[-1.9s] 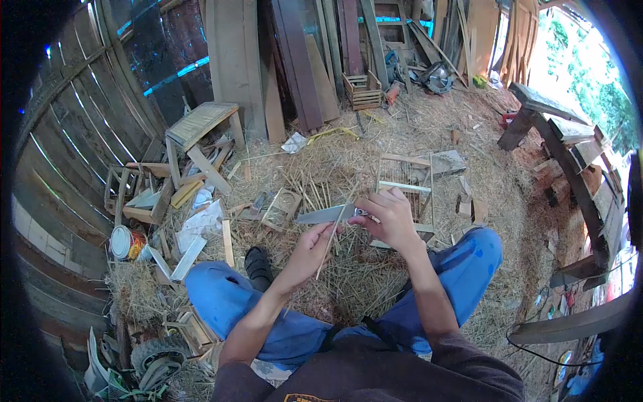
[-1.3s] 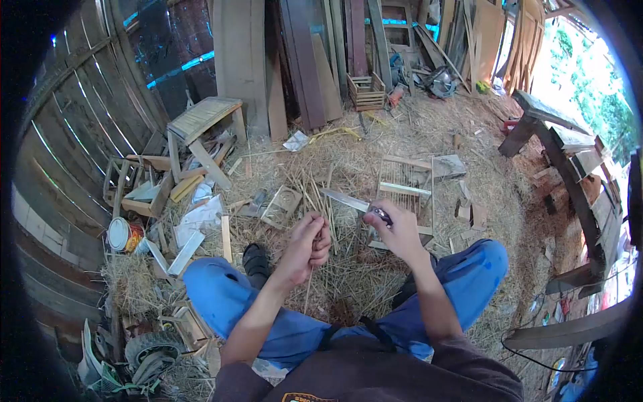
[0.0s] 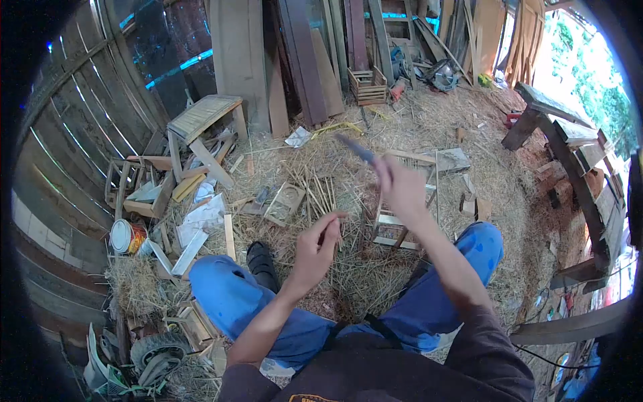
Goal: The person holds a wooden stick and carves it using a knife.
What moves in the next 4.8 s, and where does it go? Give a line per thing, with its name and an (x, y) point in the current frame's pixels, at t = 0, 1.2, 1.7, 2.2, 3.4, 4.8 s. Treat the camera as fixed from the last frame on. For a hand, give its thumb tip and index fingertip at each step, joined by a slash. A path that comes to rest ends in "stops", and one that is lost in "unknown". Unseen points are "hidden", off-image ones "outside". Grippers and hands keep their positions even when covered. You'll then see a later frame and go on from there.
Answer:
knife with steel blade and dark handle: (368, 156) (369, 159) (372, 161) (363, 170) (375, 171) (355, 184)
left hand: (338, 223)/(344, 216) (337, 223)/(342, 224) (338, 225)/(340, 226) (337, 225)/(341, 230) (338, 223)/(339, 228) (337, 222)/(337, 225)
right hand: (377, 164)/(385, 171) (376, 171)/(384, 180) (379, 171)/(389, 179) (373, 176)/(382, 185) (388, 172)/(389, 178) (368, 185)/(374, 188)

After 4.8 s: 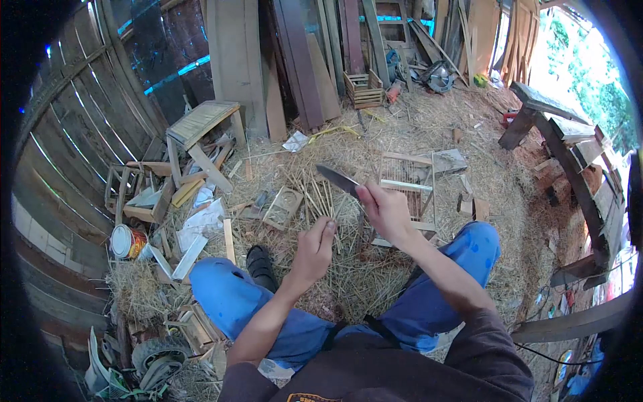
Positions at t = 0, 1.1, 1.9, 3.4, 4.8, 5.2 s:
knife with steel blade and dark handle: (350, 186) (354, 171) (361, 164) (357, 166) (341, 195) (348, 176)
right hand: (363, 187)/(368, 189) (364, 177)/(370, 182) (370, 174)/(373, 176) (362, 178)/(370, 184) (352, 196)/(362, 198) (356, 180)/(367, 184)

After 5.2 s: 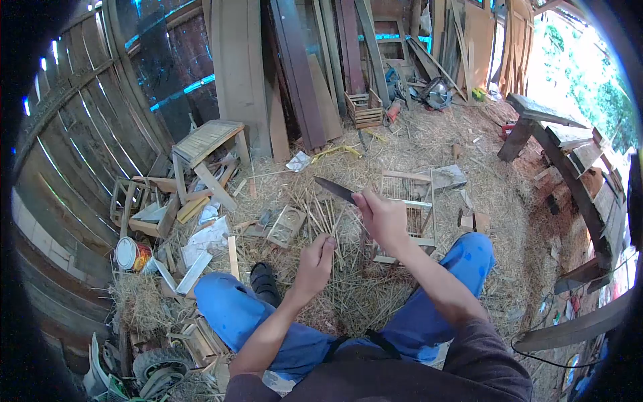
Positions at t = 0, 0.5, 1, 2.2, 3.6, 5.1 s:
knife with steel blade and dark handle: (347, 195) (330, 225) (343, 197) (335, 216) (353, 191) (343, 224)
thin wooden stick: (342, 215) (341, 214) (341, 215) (342, 221) (350, 219) (319, 176)
left hand: (331, 240)/(334, 247) (334, 240)/(335, 245) (332, 237)/(336, 243) (335, 242)/(338, 250) (339, 242)/(339, 234) (330, 235)/(339, 231)
right hand: (354, 199)/(365, 203) (343, 220)/(351, 224) (349, 203)/(359, 209) (346, 219)/(355, 218) (357, 201)/(370, 203) (341, 235)/(342, 245)

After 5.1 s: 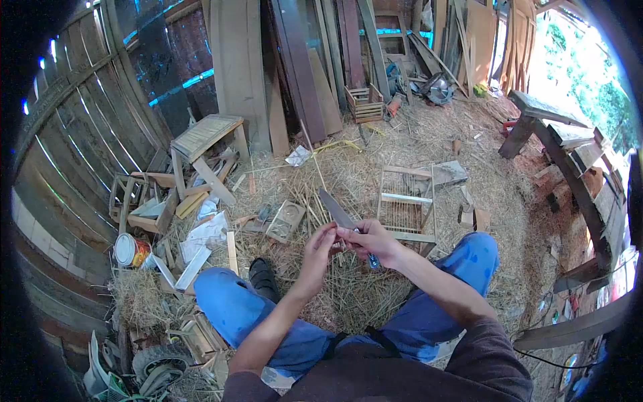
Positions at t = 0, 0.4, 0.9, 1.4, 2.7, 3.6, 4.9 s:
knife with steel blade and dark handle: (343, 220) (341, 222) (339, 231) (328, 232) (343, 213) (328, 227) (329, 237)
thin wooden stick: (318, 171) (311, 179) (343, 171) (332, 165) (360, 174) (343, 186) (343, 180)
left hand: (330, 231)/(339, 227) (327, 231)/(334, 231) (325, 232)/(330, 233) (331, 234)/(335, 232) (338, 251)/(341, 249) (332, 236)/(338, 238) (331, 238)/(336, 246)
right hand: (341, 231)/(341, 241) (338, 233)/(337, 243) (342, 226)/(340, 234) (338, 239)/(338, 225) (355, 221)/(352, 210) (338, 233)/(340, 229) (341, 243)/(342, 227)

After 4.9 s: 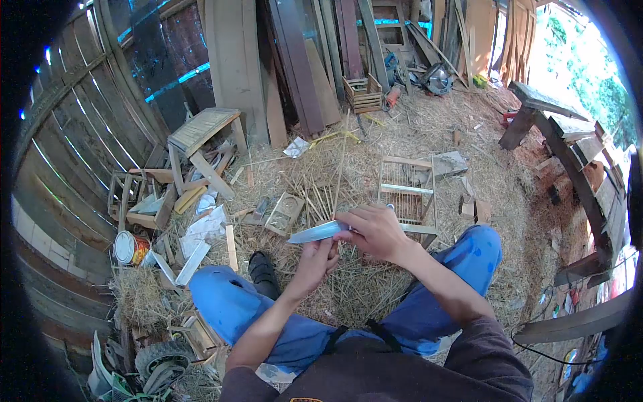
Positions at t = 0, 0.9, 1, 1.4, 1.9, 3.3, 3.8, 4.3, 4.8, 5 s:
knife with steel blade and dark handle: (328, 230) (323, 229) (323, 227) (328, 237) (397, 150) (392, 163) (376, 167) (379, 175) (381, 174) (389, 161)
thin wooden stick: (341, 171) (339, 186) (339, 186) (345, 185) (369, 197) (365, 194) (359, 196) (361, 197) (362, 195) (367, 191)
left hand: (330, 231)/(335, 239) (328, 233)/(334, 237) (327, 231)/(333, 235) (331, 241)/(335, 231) (345, 252)/(352, 251) (326, 236)/(326, 227) (328, 234)/(326, 226) (330, 234)/(328, 225) stops
right hand: (339, 236)/(340, 219) (332, 238)/(335, 220) (333, 237)/(337, 219) (337, 246)/(339, 224) (400, 167)/(405, 151) (392, 174)/(392, 183) (383, 178)/(384, 188) (388, 180)/(389, 190) (387, 180)/(390, 191) (390, 171)/(393, 181)

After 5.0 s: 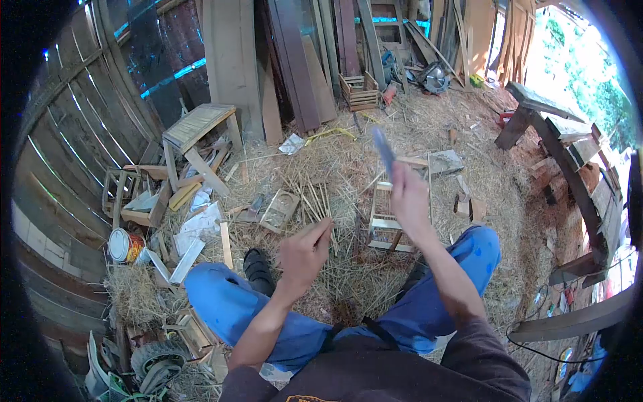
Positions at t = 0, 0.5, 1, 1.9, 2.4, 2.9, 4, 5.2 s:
knife with steel blade and dark handle: (388, 159) (393, 157) (380, 164) (378, 162) (373, 162) (355, 176) (351, 192) (334, 204)
right hand: (389, 168)/(391, 179) (393, 167)/(391, 176) (389, 169)/(387, 179) (385, 173)/(383, 181) (377, 174)/(376, 183) (366, 183)/(367, 189) (363, 192)/(365, 196) (343, 208)/(353, 215)

